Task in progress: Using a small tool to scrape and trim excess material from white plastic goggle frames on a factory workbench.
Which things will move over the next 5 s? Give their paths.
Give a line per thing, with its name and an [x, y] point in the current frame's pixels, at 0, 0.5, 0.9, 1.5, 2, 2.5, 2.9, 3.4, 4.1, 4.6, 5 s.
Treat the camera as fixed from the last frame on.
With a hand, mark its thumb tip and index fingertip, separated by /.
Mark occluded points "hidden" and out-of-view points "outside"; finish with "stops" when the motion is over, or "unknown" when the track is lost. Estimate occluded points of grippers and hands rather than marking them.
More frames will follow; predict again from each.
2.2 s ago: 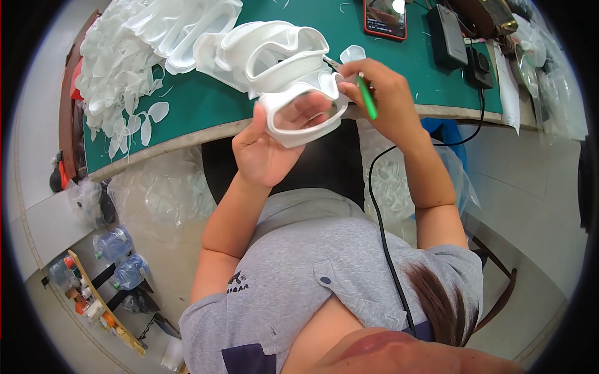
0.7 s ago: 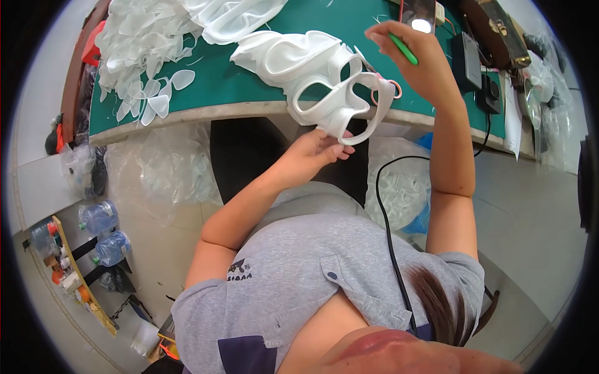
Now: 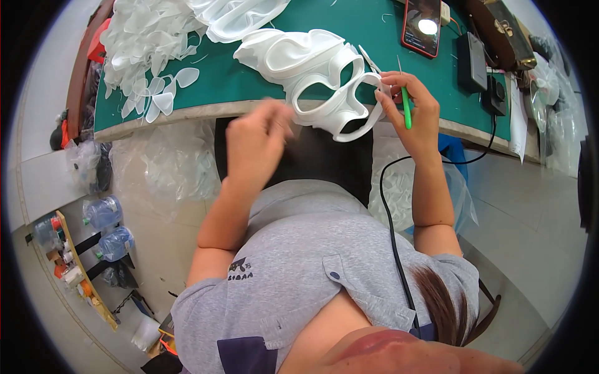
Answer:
strip of white goggle frames: [314, 78] [310, 77] [305, 73] [304, 74] [312, 70] [307, 72] [304, 73] [305, 71] [305, 61] [297, 68] [294, 70]
green-handled trimming tool: [405, 101] [399, 93] [339, 104] [339, 106] [334, 105] [337, 105] [339, 106] [343, 106] [378, 61] [369, 70] [369, 79]
left hand: [290, 114]/[292, 114] [289, 73]/[292, 68] [287, 76]/[281, 77] [245, 75]/[246, 76] [286, 83]/[293, 81] [262, 76]/[263, 79] [166, 79]/[168, 86] [254, 87]/[245, 74] [270, 74]/[264, 46] [285, 79]/[276, 51] [290, 86]/[281, 61]
right hand: [380, 94]/[387, 83] [371, 75]/[378, 62] [325, 89]/[318, 77] [327, 89]/[321, 79] [326, 93]/[319, 80] [326, 90]/[320, 81] [328, 89]/[319, 79] [333, 86]/[325, 75] [351, 36]/[337, 18] [324, 76]/[319, 68] [321, 87]/[320, 76]

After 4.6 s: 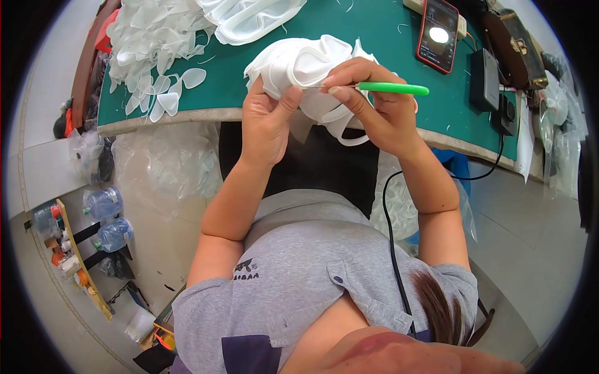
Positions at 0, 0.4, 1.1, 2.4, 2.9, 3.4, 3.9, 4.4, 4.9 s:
strip of white goggle frames: [309, 79] [306, 82] [326, 87] [314, 87] [294, 78] [312, 79] [308, 81] [312, 85] [315, 90]
green-handled trimming tool: [384, 88] [383, 97] [463, 22] [387, 9] [347, 116] [394, 96] [398, 88] [356, 131] [368, 111]
translucent white plastic cutout: hidden hidden [388, 22] [344, 3] [335, 4] stops
left hand: [296, 90]/[288, 59] [300, 98]/[292, 69] [278, 115]/[274, 75] [286, 115]/[300, 89] [226, 66]/[250, 52] [292, 84]/[292, 63] [298, 95]/[292, 69] [304, 97]/[297, 73] [313, 98]/[312, 82]
right hand: [337, 91]/[332, 81] [333, 102]/[332, 90] [434, 8]/[431, 5] [367, 4]/outside [330, 106]/[318, 85] [348, 90]/[341, 78] [352, 86]/[347, 79] [328, 99]/[330, 85] [335, 79]/[339, 82]

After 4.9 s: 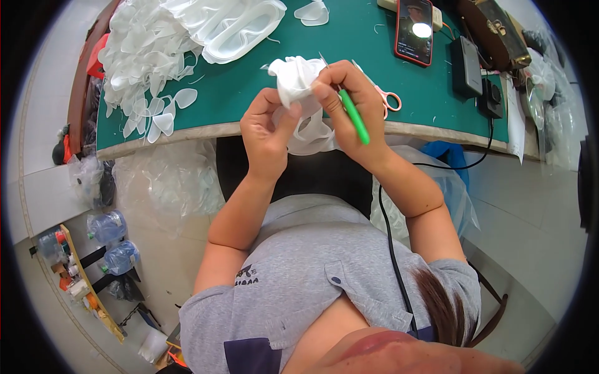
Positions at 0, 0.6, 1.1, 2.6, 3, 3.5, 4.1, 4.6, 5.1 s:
strip of white goggle frames: [299, 98] [295, 100] [302, 101] [295, 111] [293, 115] [293, 116] [307, 126] [308, 122] [313, 120]
green-handled trimming tool: [351, 112] [361, 110] [415, 63] [359, 99] [352, 120] [390, 86] [542, 44] [374, 47] [352, 107]
left hand: [298, 106]/[296, 91] [283, 106]/[280, 85] [271, 98]/[268, 79] [234, 112]/[261, 93] [247, 114]/[275, 93] [248, 127]/[271, 95] [280, 142]/[291, 105] [252, 113]/[287, 92] [260, 117]/[287, 100]
right hand: [316, 86]/[321, 88] [323, 81]/[329, 78] [392, 46]/[397, 29] [341, 77]/[332, 65] [328, 100]/[318, 90] [362, 65]/[358, 47] unknown

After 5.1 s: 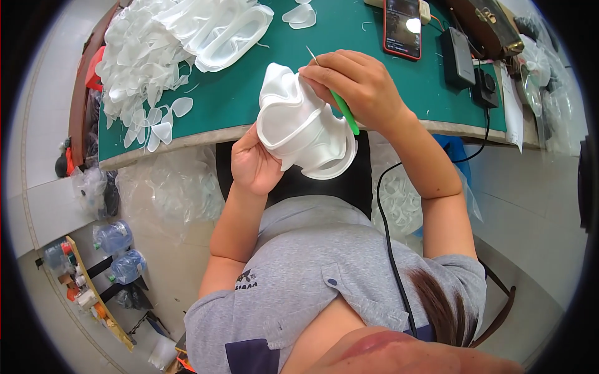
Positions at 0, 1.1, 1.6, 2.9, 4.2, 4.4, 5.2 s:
strip of white goggle frames: [304, 122] [296, 122] [290, 119] [292, 125] [297, 124] stops
green-handled trimming tool: [341, 106] [411, 45] [365, 138] [353, 144] [362, 143] [371, 135] [397, 102]
left hand: [253, 122]/[278, 104] [245, 115]/[265, 91] [261, 134]/[267, 89] [299, 136]/[277, 107] [298, 133]/[279, 108] [298, 134]/[276, 108] [280, 128]/[267, 100]
right hand: [316, 84]/[309, 73] [364, 24]/[361, 16] [316, 123]/[306, 108] [309, 132]/[318, 120] [323, 132]/[323, 126] [332, 123]/[333, 114] [365, 81]/[368, 72]

